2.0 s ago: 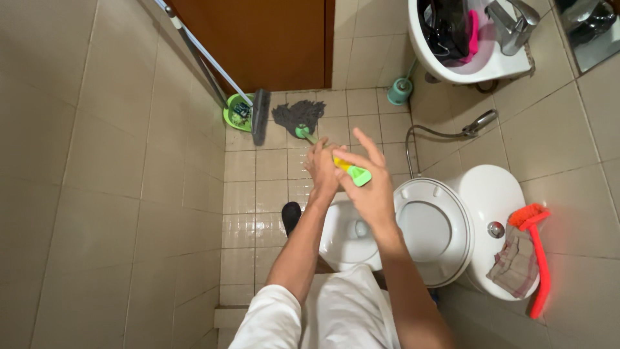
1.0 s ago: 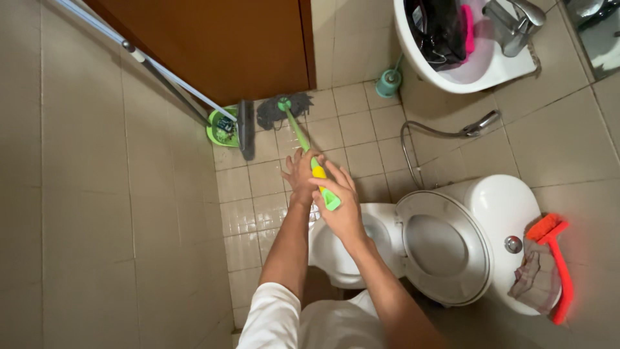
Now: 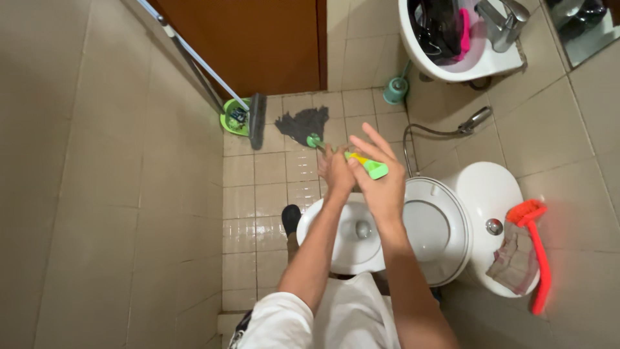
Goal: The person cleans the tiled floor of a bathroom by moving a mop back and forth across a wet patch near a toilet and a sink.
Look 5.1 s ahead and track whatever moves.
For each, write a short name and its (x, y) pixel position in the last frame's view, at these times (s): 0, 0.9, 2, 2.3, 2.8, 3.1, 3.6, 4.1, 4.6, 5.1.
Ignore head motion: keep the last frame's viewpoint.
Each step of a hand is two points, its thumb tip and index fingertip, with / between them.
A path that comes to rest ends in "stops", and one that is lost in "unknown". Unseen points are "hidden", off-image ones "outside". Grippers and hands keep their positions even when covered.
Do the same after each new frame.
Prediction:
green-handled mop with gray strings: (323, 147) (320, 109) (331, 120) (352, 138) (357, 121) (348, 106) (341, 97) (350, 107) (337, 161) (280, 223)
left hand: (355, 160)/(347, 144) (347, 137)/(340, 116) (357, 138)/(346, 125) (374, 150)/(377, 139) (379, 147)/(381, 130) (359, 138)/(361, 132) (350, 126)/(352, 115) (367, 136)/(363, 128) (365, 174)/(371, 153) (323, 217)/(328, 204)
right hand: (351, 160)/(352, 137) (337, 146)/(333, 131) (350, 149)/(342, 125) (378, 152)/(374, 123) (383, 151)/(387, 132) (358, 149)/(361, 135) (348, 138)/(350, 125) (358, 140)/(363, 132) (408, 165)/(407, 156) (369, 198)/(380, 176)

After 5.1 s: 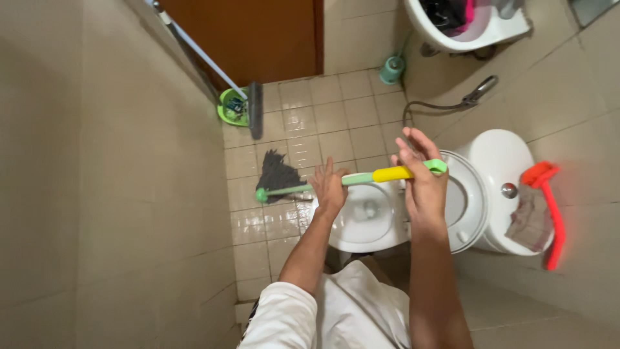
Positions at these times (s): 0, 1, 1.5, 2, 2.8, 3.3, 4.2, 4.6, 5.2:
green-handled mop with gray strings: (306, 188) (258, 289) (297, 345) outside outside outside outside outside outside
left hand: (345, 185)/(350, 172) (306, 271)/(306, 251) (346, 318)/(340, 293) outside/(417, 348) outside outside/(317, 347) outside outside outside
right hand: (406, 151)/(415, 130) (341, 309)/(344, 264) outside outside outside outside outside outside outside

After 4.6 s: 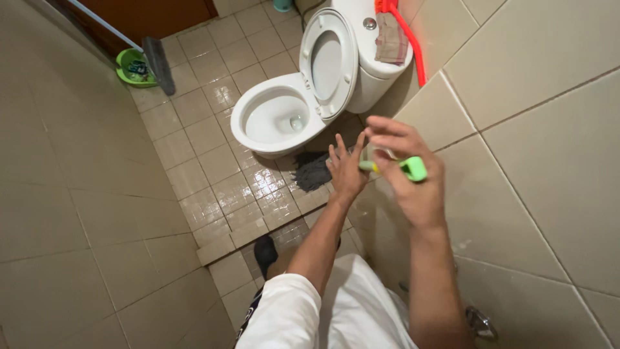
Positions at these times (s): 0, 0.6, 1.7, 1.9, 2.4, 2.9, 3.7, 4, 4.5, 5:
green-handled mop with gray strings: (362, 166) (310, 180) (194, 225) (191, 228) (196, 239) (209, 267) (209, 292) (190, 279) (145, 238) (129, 215)
left hand: (367, 165)/(364, 132) (350, 177)/(348, 135) (251, 217)/(245, 191) (248, 218)/(244, 192) (251, 224)/(242, 209) (260, 249)/(250, 232) (257, 254)/(244, 247) (240, 242)/(230, 236) (202, 218)/(199, 206) (195, 202)/(196, 186)
right hand: (375, 157)/(373, 144) (410, 136)/(441, 86) (255, 177)/(259, 155) (249, 179)/(253, 157) (243, 216)/(238, 188) (254, 288)/(239, 258) (263, 328)/(233, 320) (231, 310)/(199, 292) (161, 272)/(137, 246) (142, 236)/(125, 211)

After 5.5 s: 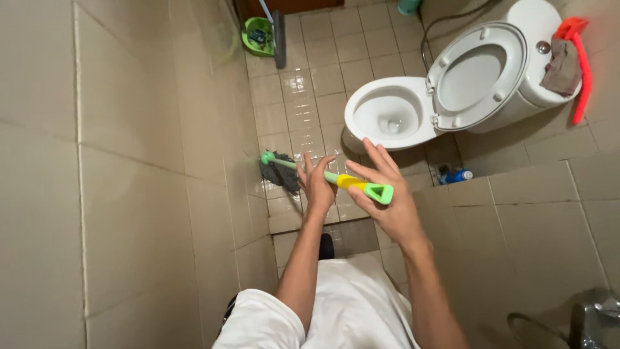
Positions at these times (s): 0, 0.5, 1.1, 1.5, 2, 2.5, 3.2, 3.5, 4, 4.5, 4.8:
green-handled mop with gray strings: (294, 166) (311, 204) (337, 263) (338, 262) (323, 228) (309, 164) (289, 106) (289, 106) (303, 138) (312, 196) (321, 237)
left hand: (333, 181)/(335, 157) (341, 210)/(337, 197) (373, 255)/(362, 245) (362, 261)/(355, 247) (354, 247)/(359, 234) (335, 192)/(337, 180) (311, 132)/(312, 122) (309, 135)/(306, 122) (324, 159)/(324, 152) (343, 208)/(343, 202) (357, 240)/(352, 235)
right hand: (352, 193)/(350, 164) (358, 269)/(347, 234) (402, 340)/(391, 321) (388, 330)/(384, 308) (378, 298)/(373, 279) (345, 223)/(342, 205) (313, 154)/(312, 136) (303, 163)/(306, 144) (325, 197)/(329, 179) (345, 260)/(350, 241) (358, 303)/(361, 282)

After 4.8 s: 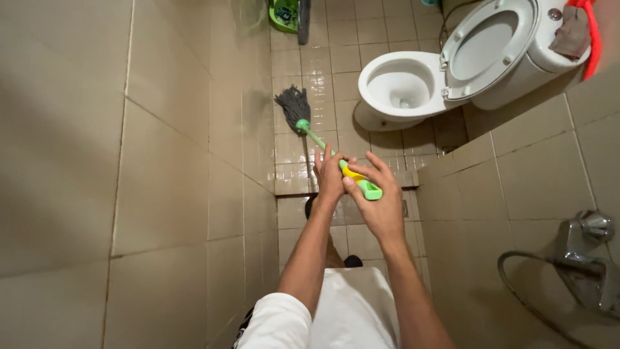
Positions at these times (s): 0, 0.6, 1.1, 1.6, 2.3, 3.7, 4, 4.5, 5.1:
green-handled mop with gray strings: (321, 143) (334, 142) (341, 99) (330, 56) (320, 35) (322, 85) (325, 114) (327, 142) (326, 119)
left hand: (354, 164)/(351, 161) (359, 159)/(363, 153) (367, 136)/(370, 121) (345, 102)/(350, 85) (332, 81)/(338, 66) (341, 120)/(341, 109) (352, 138)/(349, 131) (366, 157)/(360, 151) (353, 138)/(350, 137)
right hand: (347, 182)/(352, 166) (366, 178)/(371, 163) (377, 125)/(380, 115) (349, 82)/(352, 78) (334, 58)/(338, 57) (342, 117)/(346, 112) (358, 139)/(361, 136) (386, 151)/(384, 147) (363, 145)/(359, 140)

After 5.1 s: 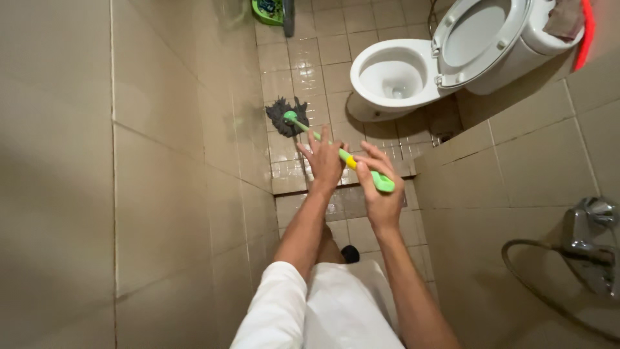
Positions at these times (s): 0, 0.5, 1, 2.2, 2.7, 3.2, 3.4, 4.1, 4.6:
green-handled mop with gray strings: (316, 136) (316, 121) (297, 72) (289, 32) (298, 63) (323, 100) (328, 120) (332, 151) (341, 117)
left hand: (345, 149)/(342, 147) (348, 147)/(346, 147) (319, 103)/(317, 98) (307, 69)/(297, 57) (317, 96)/(309, 87) (341, 123)/(338, 119) (345, 139)/(346, 135) (355, 173)/(355, 159) (350, 140)/(355, 131)
right hand: (358, 166)/(353, 159) (367, 167)/(366, 157) (318, 114)/(321, 100) (298, 72)/(303, 61) (304, 98)/(306, 86) (335, 124)/(341, 106) (344, 141)/(349, 123) (366, 177)/(374, 164) (364, 148)/(375, 136)

